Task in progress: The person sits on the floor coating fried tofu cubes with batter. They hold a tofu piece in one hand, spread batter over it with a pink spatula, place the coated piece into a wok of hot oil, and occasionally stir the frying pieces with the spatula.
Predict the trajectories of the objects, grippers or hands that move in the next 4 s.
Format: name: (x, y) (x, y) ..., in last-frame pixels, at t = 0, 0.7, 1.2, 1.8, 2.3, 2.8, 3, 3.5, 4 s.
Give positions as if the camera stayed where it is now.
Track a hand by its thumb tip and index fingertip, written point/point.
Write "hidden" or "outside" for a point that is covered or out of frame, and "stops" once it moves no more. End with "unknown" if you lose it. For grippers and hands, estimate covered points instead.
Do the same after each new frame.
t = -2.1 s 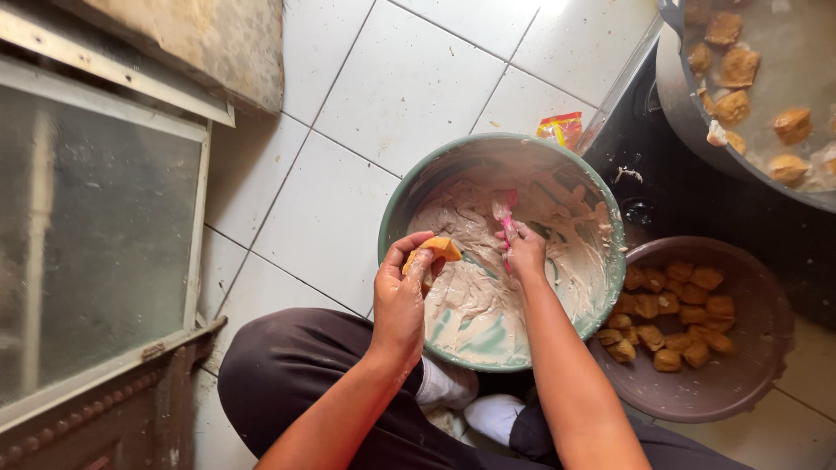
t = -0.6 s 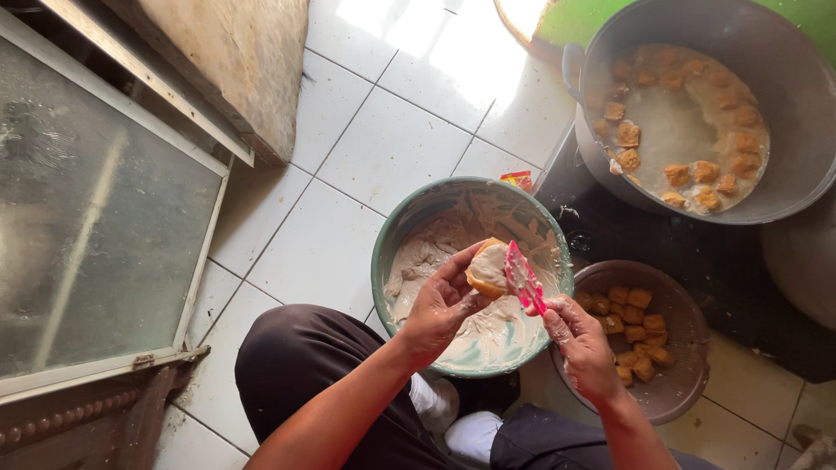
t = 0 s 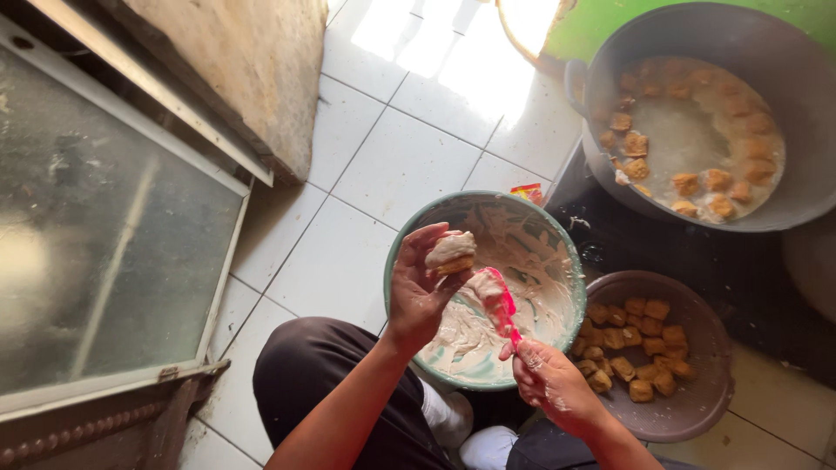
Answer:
pink spatula: (504, 316) (746, 363) (746, 339) (689, 336) (643, 312) (593, 318) (581, 314) (501, 299) (496, 260)
fried tofu cube: (451, 255) (649, 154) hidden hidden hidden hidden hidden hidden hidden
fried tofu cube: hidden hidden hidden hidden (574, 311) (541, 342) (512, 307) (428, 266) (445, 274)
left hand: (467, 277)/(443, 229) (676, 159)/(618, 111) (521, 280)/(513, 231) (515, 350)/(518, 307) (558, 348)/(560, 291) (543, 353)/(541, 343) (507, 310)/(517, 303) (418, 266)/(430, 258) (436, 271)/(439, 278)
right hand: (523, 342)/(505, 356) (707, 385)/(697, 394) (709, 317)/(708, 346) (654, 321)/(667, 329) (596, 322)/(606, 331) (552, 350)/(560, 341) (559, 334)/(552, 336) (495, 294)/(487, 297) (494, 255)/(488, 256)

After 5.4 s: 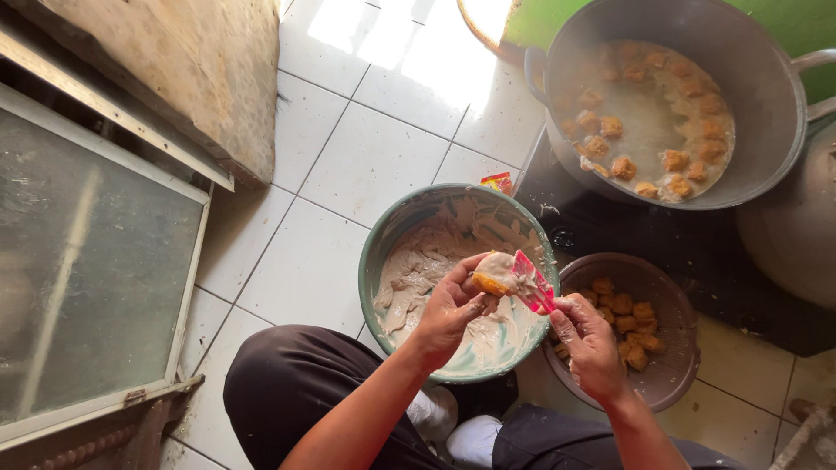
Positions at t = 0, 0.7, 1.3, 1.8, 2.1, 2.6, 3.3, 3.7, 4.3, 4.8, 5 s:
pink spatula: (541, 298) (582, 312) (783, 312) (652, 308) (657, 299) (605, 291) (474, 309) (424, 291) (490, 265) (523, 293) (535, 307)
fried tofu cube: hidden hidden hidden hidden (618, 295) (545, 308) (412, 259) (388, 251) (413, 259) (499, 289) (501, 291)
left hand: (492, 295)/(497, 253) (497, 292)/(490, 258) (563, 227)/(565, 181) (479, 300)/(471, 274) (454, 374)/(446, 327) (527, 333)/(548, 290) (411, 261)/(407, 233) (388, 251)/(389, 254) (415, 260)/(411, 263) (505, 310)/(497, 267) (489, 295)/(509, 267)
right hand: (554, 313)/(543, 312) (603, 328)/(565, 344) (750, 307)/(750, 322) (618, 300)/(637, 310) (618, 289)/(629, 300) (570, 307)/(574, 312) (471, 313)/(464, 312) (420, 290)/(413, 292) (503, 284)/(496, 289) (530, 317)/(514, 312) (543, 324)/(537, 324)

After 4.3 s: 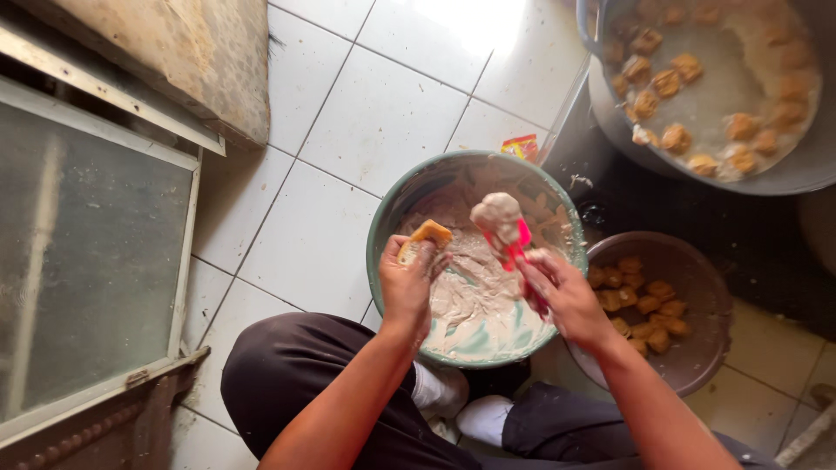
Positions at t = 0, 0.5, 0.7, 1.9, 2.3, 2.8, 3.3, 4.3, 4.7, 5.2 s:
pink spatula: (513, 247) (550, 282) (562, 297) (555, 306) (524, 315) (531, 315) (537, 303) (718, 312) (801, 340) (697, 309)
fried tofu cube: (427, 239) (526, 282) (529, 285) (511, 283) (496, 276) (499, 279) (489, 265) (542, 265) hidden hidden
left hand: (430, 240)/(424, 243) (533, 306)/(525, 256) (516, 291)/(539, 256) (521, 307)/(515, 263) (510, 293)/(490, 260) (507, 288)/(499, 255) (506, 280)/(486, 245) (560, 283)/(547, 246) (704, 116)/(681, 32) (542, 183)/(568, 134)
right hand: (527, 269)/(519, 273) (557, 309)/(538, 301) (570, 317)/(563, 315) (573, 337)/(552, 338) (551, 329)/(520, 349) (548, 345)/(556, 337) (560, 334)/(529, 340) (723, 348)/(667, 324) (785, 360)/(736, 341) (652, 278)/(654, 284)

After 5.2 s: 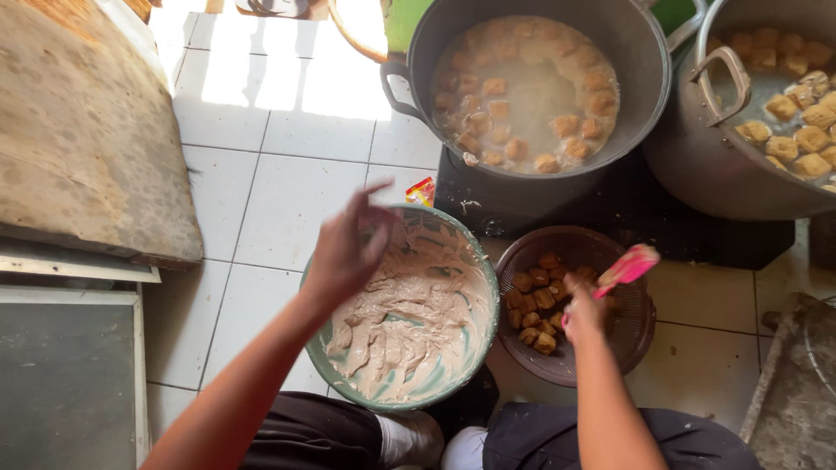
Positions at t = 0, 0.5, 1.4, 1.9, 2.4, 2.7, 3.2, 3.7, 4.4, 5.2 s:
pink spatula: (610, 281) (567, 274) (410, 306) (386, 286) (400, 281) (421, 307) (455, 298) (440, 322) (424, 327) (624, 288)
fried tofu cube: hidden (541, 291) (297, 327) (289, 328) (340, 308) (364, 306) (377, 304) (384, 317) (362, 321) (466, 115)
left hand: (388, 225)/(390, 182) (412, 334)/(408, 295) (296, 325)/(292, 317) (284, 331)/(284, 319) (332, 307)/(331, 311) (374, 313)/(364, 302) (384, 338)/(371, 279) (393, 342)/(376, 296) (383, 341)/(339, 294) (476, 130)/(430, 61)
right hand: (564, 267)/(568, 271) (536, 287)/(546, 293) (414, 313)/(411, 313) (381, 283)/(377, 282) (416, 290)/(414, 302) (436, 321)/(429, 334) (462, 319)/(465, 316) (454, 347)/(439, 352) (437, 349)/(424, 351) (623, 307)/(596, 306)

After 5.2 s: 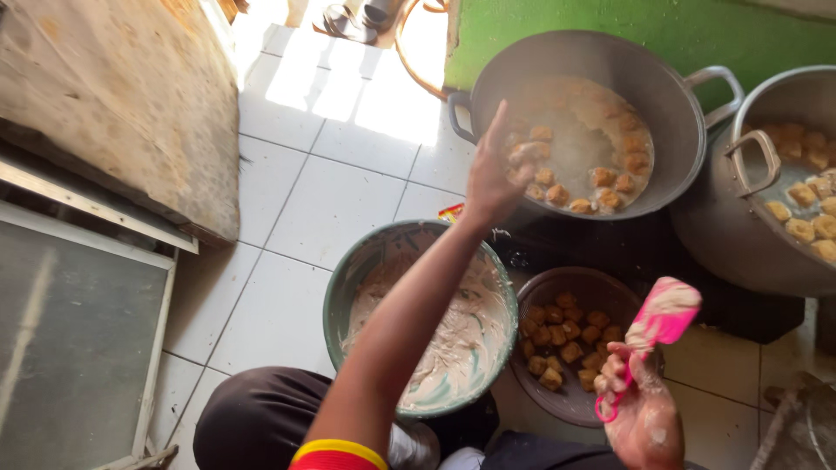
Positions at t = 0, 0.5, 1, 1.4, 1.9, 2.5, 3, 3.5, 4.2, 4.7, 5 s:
pink spatula: (644, 337) (626, 339) (593, 311) (491, 313) (434, 296) (412, 296) (448, 280) (469, 320) (499, 327) (481, 338) (469, 343)
fried tofu cube: hidden hidden hidden (453, 298) (331, 298) (342, 311) (373, 299) (429, 307) (444, 326) (429, 326) (408, 313)
left hand: (529, 169)/(502, 103) (434, 348)/(431, 290) (452, 366)/(449, 320) (437, 333)/(417, 284) (328, 301)/(333, 287) (343, 307)/(349, 293) (376, 299)/(378, 303) (437, 325)/(425, 292) (441, 349)/(445, 299) (440, 338)/(425, 304) (431, 337)/(405, 285)
right hand: (642, 354)/(614, 349) (583, 322)/(587, 318) (561, 311)/(567, 309) (454, 315)/(462, 304) (430, 312)/(433, 302) (408, 290)/(404, 287) (467, 298)/(458, 295) (484, 348)/(473, 337) (513, 347)/(519, 330) (498, 362)/(496, 350) (491, 357)/(467, 373)

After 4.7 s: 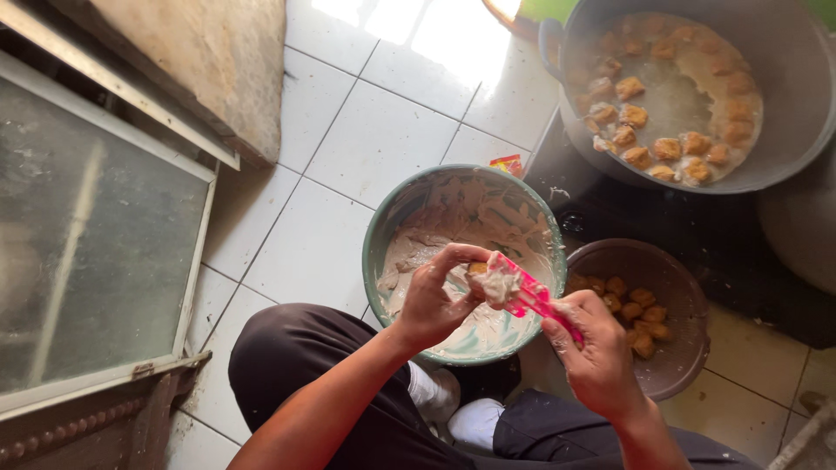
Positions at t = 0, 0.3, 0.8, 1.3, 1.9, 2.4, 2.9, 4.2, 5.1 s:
pink spatula: (534, 298) (515, 301) (676, 310) (724, 294) (667, 314) (563, 236) (485, 261) (520, 257) (562, 285)
fried tofu cube: (485, 278) (468, 261) (615, 158) hidden hidden hidden hidden hidden hidden
fried tofu cube: hidden hidden hidden hidden hidden (524, 265) (425, 251) (449, 265) (491, 263)
left hand: (494, 292)/(485, 254) (488, 289)/(469, 232) (620, 183)/(614, 111) (531, 248)/(541, 195) (488, 328)/(493, 287) (492, 311)/(497, 259) (421, 260)/(414, 238) (452, 268)/(448, 271) (484, 297)/(492, 246)
right hand: (549, 325)/(548, 313) (538, 319)/(508, 330) (687, 334)/(639, 327) (689, 283)/(697, 304) (630, 301)/(652, 307) (531, 270)/(532, 266) (494, 276)/(495, 277) (533, 271)/(520, 278) (569, 306)/(568, 300)

